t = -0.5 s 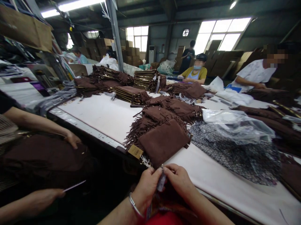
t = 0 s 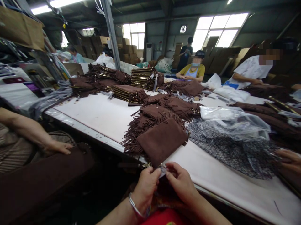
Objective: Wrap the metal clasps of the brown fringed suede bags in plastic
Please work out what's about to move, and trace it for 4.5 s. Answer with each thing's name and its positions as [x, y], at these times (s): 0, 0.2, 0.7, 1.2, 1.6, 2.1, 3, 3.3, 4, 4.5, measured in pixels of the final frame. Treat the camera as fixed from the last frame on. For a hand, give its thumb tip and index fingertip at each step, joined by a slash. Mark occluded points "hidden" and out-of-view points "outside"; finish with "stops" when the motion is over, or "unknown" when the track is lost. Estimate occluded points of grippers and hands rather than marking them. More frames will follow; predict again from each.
brown fringed suede bag: [162, 141] [163, 140] [163, 142] [162, 140] [157, 126] [170, 129] [173, 136] stops
small clear plastic sleeve: [162, 172] [161, 174] hidden hidden hidden [160, 141] [158, 158] [159, 157] [160, 159] hidden
left hand: [163, 169]/[159, 173] [163, 170]/[161, 173] [161, 171]/[161, 180] [159, 165]/[157, 177] [159, 140]/[150, 151] [161, 138]/[160, 148] [158, 160]/[161, 158] [159, 159]/[162, 160] stops
right hand: [166, 171]/[163, 170] [168, 174]/[161, 171] [163, 169]/[162, 171] [171, 158]/[165, 147] [171, 133]/[165, 121] [181, 132]/[173, 123] [161, 156]/[162, 159] [167, 150]/[167, 153] [164, 158]/[161, 159] [164, 159]/[161, 159]

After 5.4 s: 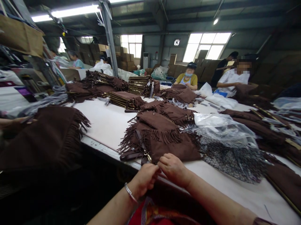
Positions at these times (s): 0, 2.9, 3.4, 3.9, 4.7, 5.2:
small clear plastic sleeve: hidden hidden hidden [161, 162] [159, 169] [160, 169]
right hand: [158, 170]/[161, 170] [223, 161]/[218, 164] [204, 135]/[201, 136] [204, 148]/[202, 152] [161, 169]/[163, 177] [161, 168]/[163, 177]

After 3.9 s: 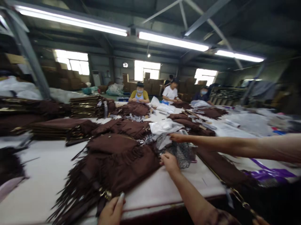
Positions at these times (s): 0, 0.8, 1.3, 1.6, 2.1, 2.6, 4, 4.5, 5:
brown fringed suede bag: [127, 170] [128, 171] [129, 172] [130, 171] [130, 174] [129, 175] [128, 178] [134, 171] [135, 169]
small clear plastic sleeve: [121, 198] [120, 210] [121, 209] [121, 210] [120, 212] [121, 215] [123, 215] [137, 220] [139, 207]
left hand: [124, 196]/[125, 204] [121, 215]/[126, 218] [120, 217]/[124, 219] [119, 220]/[124, 221] [123, 211]/outside [122, 216]/outside [127, 217]/outside unknown
right hand: [159, 157]/[159, 161] [122, 209]/[126, 218] [122, 208]/[128, 217] [122, 205]/[129, 215] [121, 215]/[126, 223] [122, 212]/[124, 218] [125, 211]/[131, 219] [135, 205]/[136, 212] [137, 180]/[136, 175]

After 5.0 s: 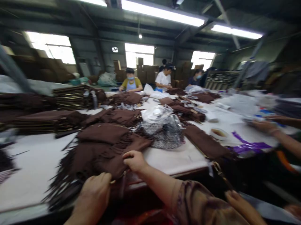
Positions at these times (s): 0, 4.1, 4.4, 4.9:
long clear plastic sleeve: hidden [127, 201] [136, 199] [139, 193]
left hand: [105, 185]/[109, 188] [129, 200]/[134, 193] [135, 209]/[135, 202] [123, 221]/outside
right hand: [122, 163]/[122, 158] [137, 193]/[130, 191] [139, 164]/[139, 168] [137, 169]/[139, 176]

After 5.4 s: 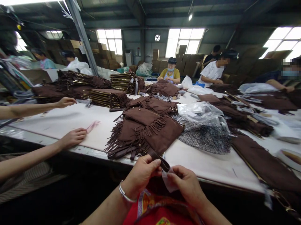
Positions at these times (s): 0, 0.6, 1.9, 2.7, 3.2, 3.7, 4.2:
long clear plastic sleeve: [169, 181] [167, 181] [170, 183] [174, 188] [177, 181] [182, 192] [181, 191]
left hand: [162, 160]/[162, 162] [160, 161]/[159, 166] [160, 165]/[161, 168] [155, 157]/[160, 163] [165, 161]/[165, 163] [163, 162]/[163, 164] [161, 165]/[163, 166]
right hand: [168, 174]/[167, 176] [167, 175]/[164, 177] [168, 175]/[168, 177] [170, 173]/[170, 179] [172, 167]/[172, 171] [170, 174]/[172, 185] [169, 165]/[170, 178]

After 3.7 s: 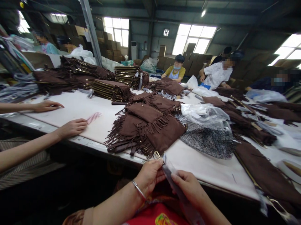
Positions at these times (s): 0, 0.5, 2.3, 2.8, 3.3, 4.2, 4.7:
long clear plastic sleeve: [182, 194] [181, 192] [159, 173] [153, 166] [146, 176] [149, 172] [144, 175]
left hand: [165, 161]/[164, 163] [162, 164]/[164, 165] [161, 165]/[160, 170] [158, 168]/[155, 170] [154, 178]/[152, 180] [151, 179]/[150, 183] [152, 173]/[151, 181]
right hand: [171, 174]/[172, 185] [170, 165]/[170, 177] unknown

